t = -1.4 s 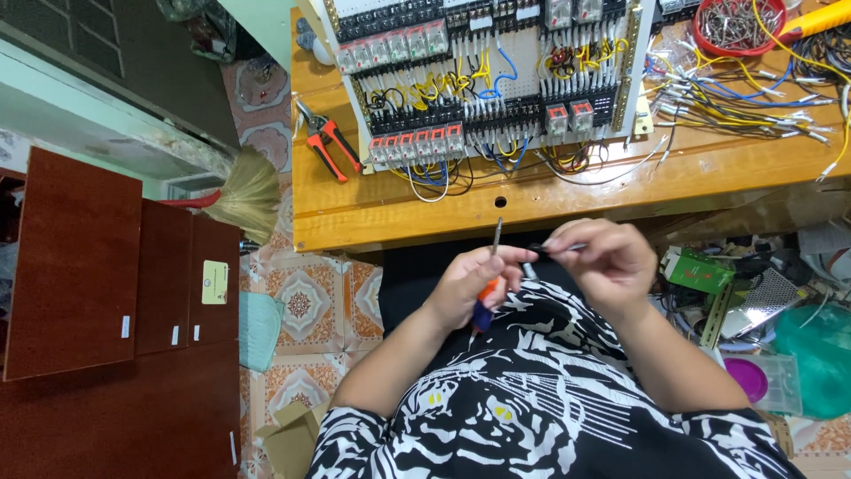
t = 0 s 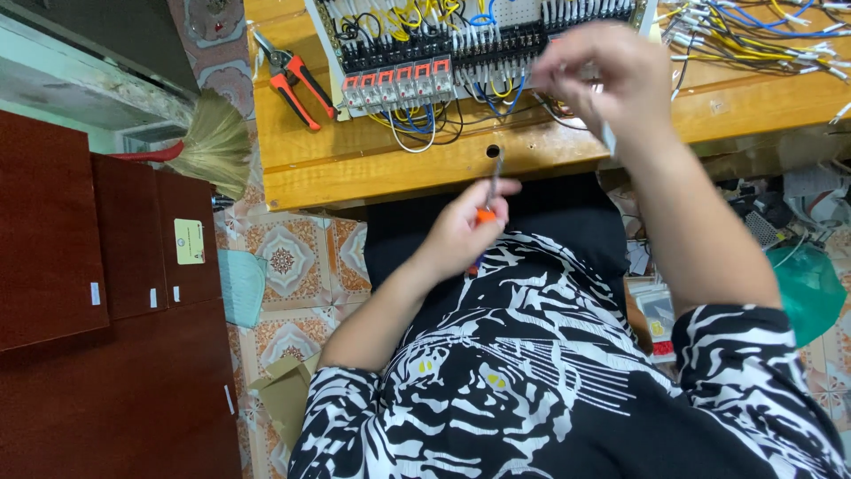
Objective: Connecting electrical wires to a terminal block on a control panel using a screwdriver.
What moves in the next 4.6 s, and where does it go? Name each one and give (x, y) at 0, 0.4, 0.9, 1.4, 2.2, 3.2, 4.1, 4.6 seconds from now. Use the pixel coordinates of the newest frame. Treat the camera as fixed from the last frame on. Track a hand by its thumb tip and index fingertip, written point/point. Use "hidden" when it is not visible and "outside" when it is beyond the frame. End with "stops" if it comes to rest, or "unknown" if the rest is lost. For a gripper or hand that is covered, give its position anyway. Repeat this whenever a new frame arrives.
orange and blue screwdriver: (485, 216) (500, 247) (470, 156) (485, 89) (496, 79) (504, 72) (504, 94) (511, 93)
short black wire with white ends: (586, 96) (545, 8) (538, 18) (534, 22) stops
left hand: (505, 218)/(519, 192) (495, 260)/(507, 222) (467, 176)/(459, 158) (485, 111)/(484, 102) (501, 97)/(501, 88) (506, 94)/(515, 87) (523, 128)/(553, 107) (519, 114)/(552, 89)
right hand: (536, 81)/(539, 77) (512, 17)/(510, 19) (512, 21)/(510, 22) (509, 20)/(505, 19) (511, 20)/(504, 21) (507, 22)/(505, 19) stops

